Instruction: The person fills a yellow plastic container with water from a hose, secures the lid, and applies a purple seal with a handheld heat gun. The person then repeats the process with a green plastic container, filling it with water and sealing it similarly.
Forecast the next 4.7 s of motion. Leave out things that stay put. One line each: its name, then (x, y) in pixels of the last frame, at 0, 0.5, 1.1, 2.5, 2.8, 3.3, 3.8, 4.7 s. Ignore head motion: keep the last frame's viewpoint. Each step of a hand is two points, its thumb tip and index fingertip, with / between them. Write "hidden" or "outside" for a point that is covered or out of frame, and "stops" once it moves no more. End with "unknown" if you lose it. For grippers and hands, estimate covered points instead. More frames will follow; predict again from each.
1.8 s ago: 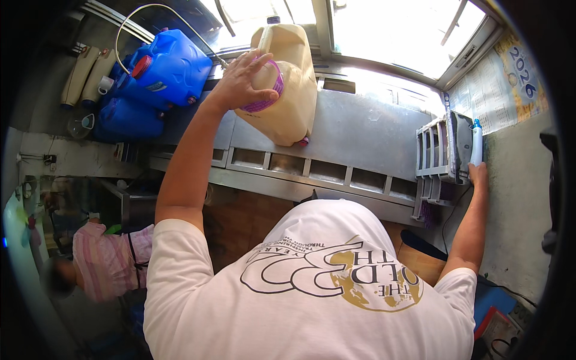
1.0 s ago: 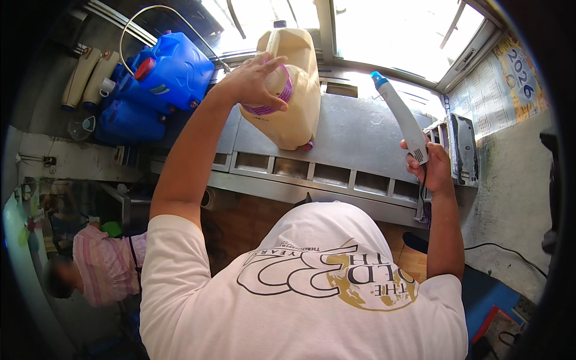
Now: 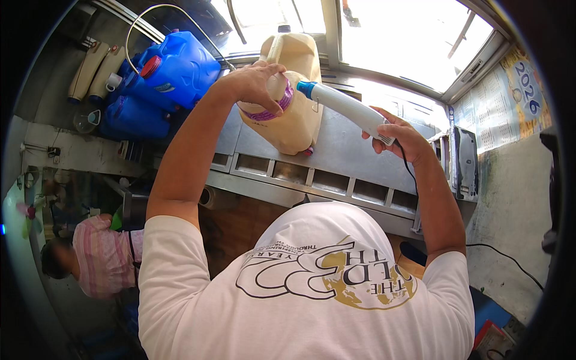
yellow plastic container: (288, 94) (288, 94) (286, 94) (282, 94) (280, 92) (275, 95) stops
white heat gun with blue nozzle: (349, 108) (347, 104) (346, 119) (352, 102) (347, 80) (307, 58) (304, 56) (347, 89)
left hand: (273, 113)/(281, 70) (274, 113)/(281, 71) (276, 115)/(282, 71) (277, 111)/(273, 62) (266, 127)/(236, 78) (275, 124)/(238, 80) (277, 123)/(238, 73) (285, 126)/(237, 75)
right hand: (379, 127)/(364, 110) (377, 124)/(362, 106) (378, 140)/(363, 121) (383, 122)/(373, 99) (379, 97)/(370, 77) (328, 62)/(327, 46) (327, 63)/(328, 43) (372, 114)/(376, 84)

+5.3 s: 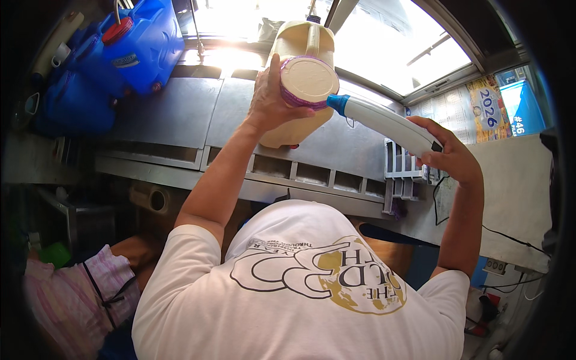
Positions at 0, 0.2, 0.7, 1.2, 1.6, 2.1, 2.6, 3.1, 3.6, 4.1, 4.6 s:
white heat gun with blue nozzle: (387, 122) (379, 120) (343, 87) (347, 68) (339, 76) (390, 137) (366, 146) (369, 126) (357, 139) (364, 127) (344, 144)
left hand: (312, 118)/(276, 55) (313, 118)/(278, 55) (316, 119)/(277, 55) (321, 120)/(277, 54) (318, 121)/(274, 56) (297, 108)/(281, 51) (297, 105)/(274, 46) (299, 103)/(264, 49) (305, 92)/(252, 57) (304, 99)/(255, 72) (273, 74)/(245, 58)
right hand: (424, 163)/(409, 122) (420, 161)/(403, 117) (383, 120)/(369, 81) (377, 94)/(369, 65) (374, 104)/(363, 70) (418, 177)/(409, 140) (387, 180)/(383, 150) (386, 160)/(378, 134) (377, 168)/(368, 140) (379, 161)/(372, 132) (366, 176)/(360, 146)

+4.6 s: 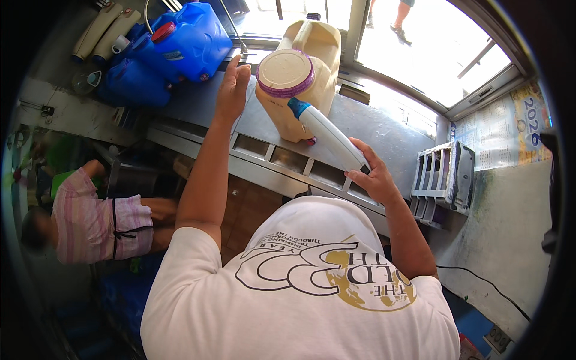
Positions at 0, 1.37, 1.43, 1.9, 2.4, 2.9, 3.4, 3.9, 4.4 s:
white heat gun with blue nozzle: (330, 136) (320, 148) (320, 149) (346, 129) (322, 142) (317, 138) (304, 142) (301, 141) (331, 137)
left hand: (246, 68)/(240, 56) (252, 71)/(256, 59) (253, 71)/(255, 60) (250, 67)/(254, 54) (242, 81)/(252, 63) (243, 79)/(258, 58) (242, 74)/(257, 56) (240, 79)/(255, 58) (271, 102)/(263, 58)
right hand: (352, 174)/(352, 141) (344, 191)/(350, 156) (340, 193)/(345, 158) (355, 180)/(363, 146) (343, 193)/(353, 152) (332, 194)/(348, 155) (325, 198)/(343, 160) (317, 200)/(336, 162) (342, 195)/(364, 160)

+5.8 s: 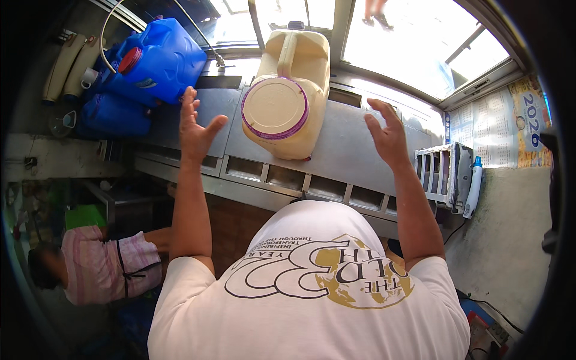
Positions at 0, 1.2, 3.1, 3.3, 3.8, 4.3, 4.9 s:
yellow plastic container: (288, 95) (294, 85) (299, 73) (318, 71) (426, 58) (499, 47) (473, 22)
left hand: (244, 126)/(203, 87) (280, 144)/(291, 87) (282, 141)/(286, 87) (272, 145)/(292, 96) (362, 139)/(380, 96) (457, 94)/(451, 65) (427, 38)/(415, 15)
right hand: (368, 116)/(369, 101) (318, 123)/(332, 91) (307, 34)/(302, 29) (344, 52)/(342, 45) (414, 64)/(414, 60) (424, 102)/(454, 105) (441, 62)/(460, 61)

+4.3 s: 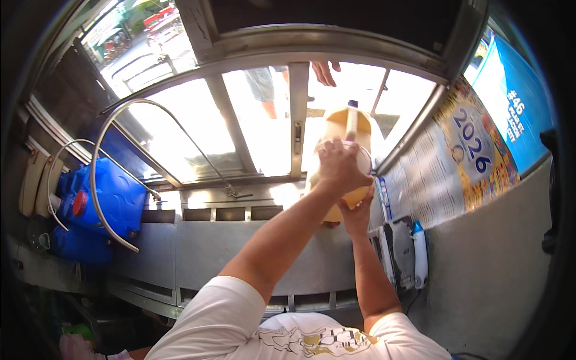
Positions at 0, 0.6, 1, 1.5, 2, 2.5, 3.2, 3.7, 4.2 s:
yellow plastic container: (342, 160) (337, 88) (320, 81) (320, 81) (320, 81) (320, 81) hidden hidden hidden
metal-framed sliding window: (220, 121) (220, 121) (220, 121) (288, 110) (320, 109) (316, 118) (316, 174) stops
left hand: (364, 179)/(351, 146) (318, 127)/(296, 108) (321, 120)/(298, 104) (342, 163)/(333, 142) (238, 273)/(227, 262) (222, 313)/(211, 303) (208, 332)/(203, 322) (218, 340)/(212, 328) (233, 335)/(226, 325)
right hand: (334, 199)/(371, 183) (353, 132)/(374, 117) (350, 116)/(357, 109) (369, 111)/(368, 107) (400, 112)/(402, 111) (379, 144)/(380, 137) (393, 302)/(392, 300) (383, 277)/(386, 275) (401, 290)/(400, 290)

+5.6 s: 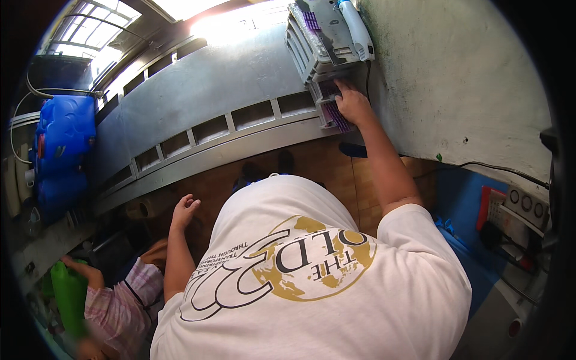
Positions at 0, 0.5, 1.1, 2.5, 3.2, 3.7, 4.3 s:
green plastic container: (68, 297) (68, 297) (68, 297) (66, 172) (69, 95) (103, 83) (70, 87)
purple plastic seal: hidden (330, 95) (336, 63) (340, 45) stops
left hand: (198, 202)/(191, 195) (198, 214)/(190, 208) (202, 213)/(194, 208) (83, 170)/(61, 177) (109, 128)/(73, 120) (104, 130)/(82, 114) (113, 121)/(87, 110)
right hand: (337, 97)/(337, 87) (335, 97)/(338, 92) (337, 62)/(340, 53) (245, 139)/(249, 128) (168, 53)/(177, 55) (175, 31)/(187, 37) (154, 41)/(163, 35)

